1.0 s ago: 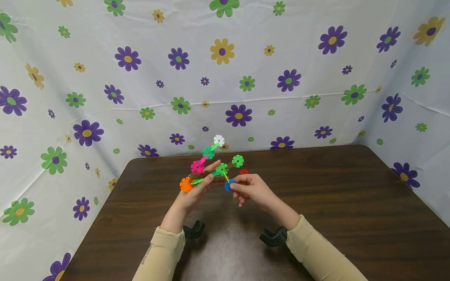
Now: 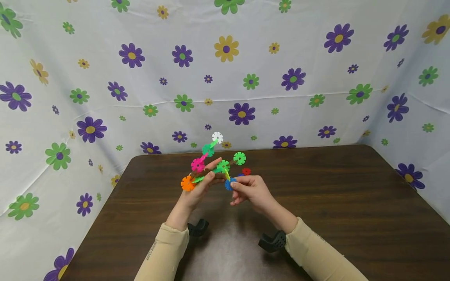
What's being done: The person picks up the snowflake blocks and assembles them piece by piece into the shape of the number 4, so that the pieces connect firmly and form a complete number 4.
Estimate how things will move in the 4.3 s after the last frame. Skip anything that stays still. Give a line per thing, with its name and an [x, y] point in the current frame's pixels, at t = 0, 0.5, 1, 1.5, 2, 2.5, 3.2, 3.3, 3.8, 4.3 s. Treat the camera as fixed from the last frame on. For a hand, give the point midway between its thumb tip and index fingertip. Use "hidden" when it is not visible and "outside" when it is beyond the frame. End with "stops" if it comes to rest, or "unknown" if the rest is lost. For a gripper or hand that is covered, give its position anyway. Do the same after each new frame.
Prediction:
multicolored snowflake block assembly: [212, 164] [212, 163] [212, 163] [213, 167] [211, 165] [215, 168] [219, 162] stops
right hand: [228, 187] [227, 186] [228, 184] [225, 194] [236, 189] [231, 188] [233, 179] stops

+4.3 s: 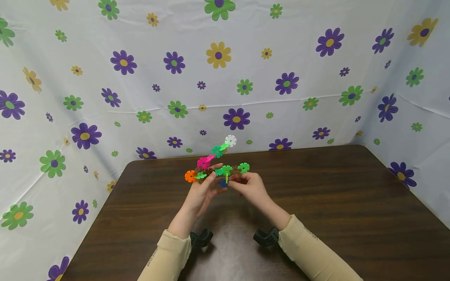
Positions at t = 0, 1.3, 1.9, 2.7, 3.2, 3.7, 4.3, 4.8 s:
red snowflake block: [242, 175] [242, 175] [242, 175] [248, 168] [234, 149] [222, 159] stops
right hand: [228, 183] [230, 185] [243, 173] [245, 165] [233, 146] [221, 156] [220, 156] [218, 157]

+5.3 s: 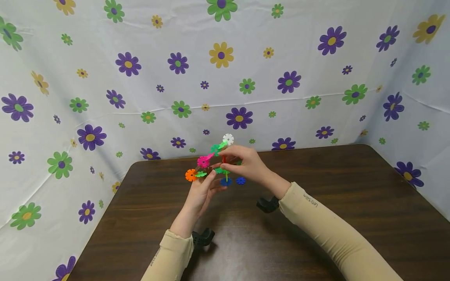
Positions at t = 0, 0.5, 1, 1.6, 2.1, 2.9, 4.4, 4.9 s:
right hand: [219, 162] [223, 171] [224, 169] [224, 171] [225, 171] [224, 170] [227, 174] [227, 173]

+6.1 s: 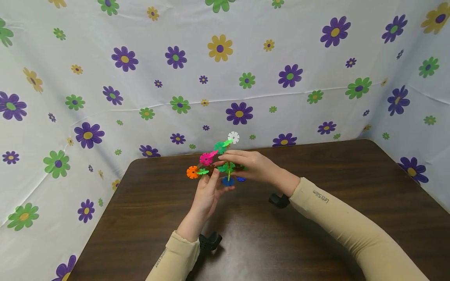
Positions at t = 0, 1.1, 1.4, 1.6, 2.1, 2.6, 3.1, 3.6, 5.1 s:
light blue snowflake block: [228, 182] [224, 178] stops
red snowflake block: hidden [230, 158] [228, 157] [227, 156] [223, 155] [221, 155] [224, 155] stops
dark blue snowflake block: [241, 179] [241, 179] [241, 179] [241, 179] [240, 178] [247, 171] [241, 140] [227, 147] [221, 152]
left hand: [220, 166] [219, 165] [217, 164] [217, 164] [213, 163] [211, 162] [215, 164] stops
right hand: [226, 169] [232, 153] [245, 147] [245, 161] [238, 179] [244, 169] [241, 138] [228, 145] [223, 150]

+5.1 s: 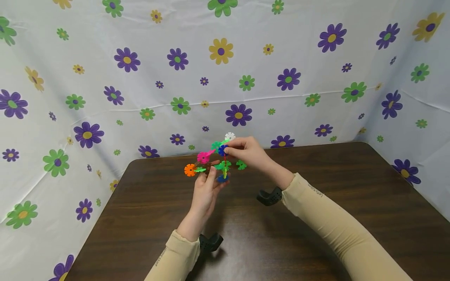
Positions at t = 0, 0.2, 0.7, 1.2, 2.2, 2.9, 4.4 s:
multicolored snowflake block assembly: [215, 160] [215, 160] [216, 160] [216, 160] [226, 158] [238, 157] [237, 156]
light blue snowflake block: [222, 179] [223, 178] [223, 179] [223, 179] [234, 178] [245, 177] [246, 176]
red snowflake block: [226, 158] [226, 157] [227, 159] [227, 158] [237, 157] [249, 155] [249, 154]
dark blue snowflake block: [223, 151] [225, 150] [227, 151] [228, 151] [238, 149] [253, 148] [253, 145]
left hand: [216, 165] [216, 165] [217, 165] [217, 165] [227, 163] [240, 162] [240, 160]
right hand: [224, 150] [226, 150] [227, 151] [228, 151] [243, 164] [249, 172] [249, 169]

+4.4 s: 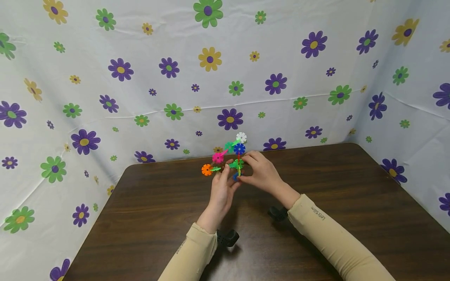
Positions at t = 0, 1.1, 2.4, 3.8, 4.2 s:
multicolored snowflake block assembly: [228, 159] [227, 155] [238, 162] [233, 176] [232, 177]
light blue snowflake block: [236, 178] [238, 174] [248, 180] [242, 193] [242, 193]
red snowflake block: [239, 157] [240, 153] [248, 158] [242, 173] [241, 174]
dark blue snowflake block: [240, 148] [240, 144] [249, 150] [242, 168] [241, 168]
left hand: [230, 163] [232, 161] [216, 168] [213, 182] [213, 184]
right hand: [239, 171] [240, 167] [249, 173] [242, 185] [242, 185]

